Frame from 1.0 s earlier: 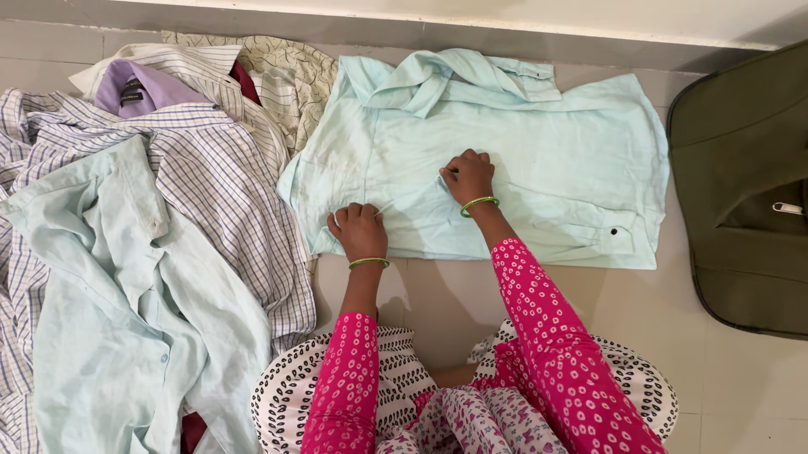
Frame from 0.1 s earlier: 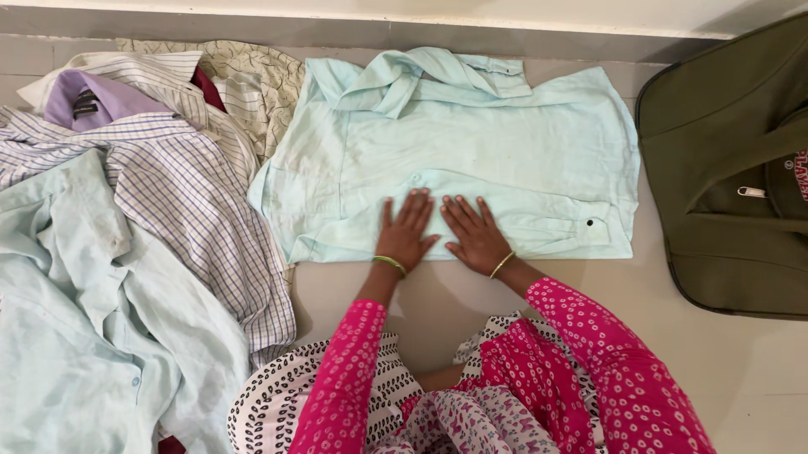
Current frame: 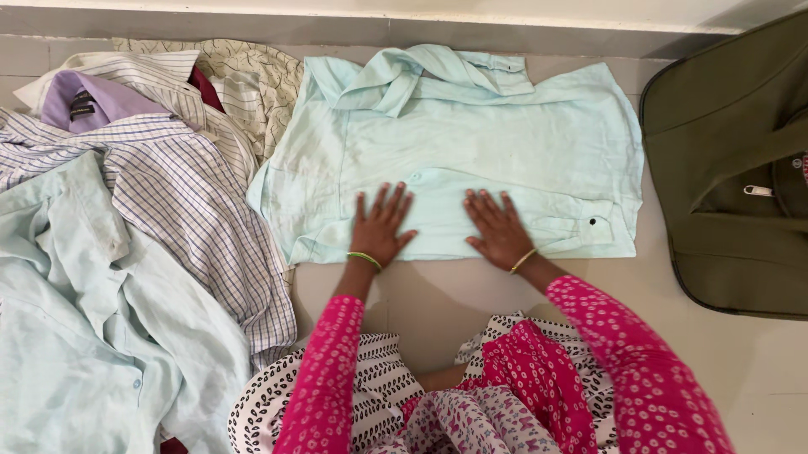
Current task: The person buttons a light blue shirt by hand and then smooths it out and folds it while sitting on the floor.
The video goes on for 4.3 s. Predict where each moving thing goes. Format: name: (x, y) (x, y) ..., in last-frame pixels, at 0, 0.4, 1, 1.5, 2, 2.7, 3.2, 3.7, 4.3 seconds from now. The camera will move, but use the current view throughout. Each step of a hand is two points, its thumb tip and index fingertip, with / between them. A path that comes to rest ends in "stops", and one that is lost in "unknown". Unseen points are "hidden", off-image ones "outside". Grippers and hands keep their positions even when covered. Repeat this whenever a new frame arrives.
light blue shirt: (454, 161) (448, 155) (449, 163) (449, 169) (445, 237) (455, 235) stops
left hand: (416, 231)/(409, 192) (360, 208)/(345, 170) (401, 210)/(390, 174) (359, 203)/(346, 167) (355, 267)/(346, 231) (317, 152)/(310, 148) (307, 135)/(302, 138) (304, 139)/(295, 140) (340, 184)/(333, 184)
right hand: (466, 237)/(466, 200) (557, 231)/(574, 193) (535, 215)/(542, 179) (572, 221)/(588, 192) (565, 305)/(583, 275) (560, 228)/(573, 195) unknown

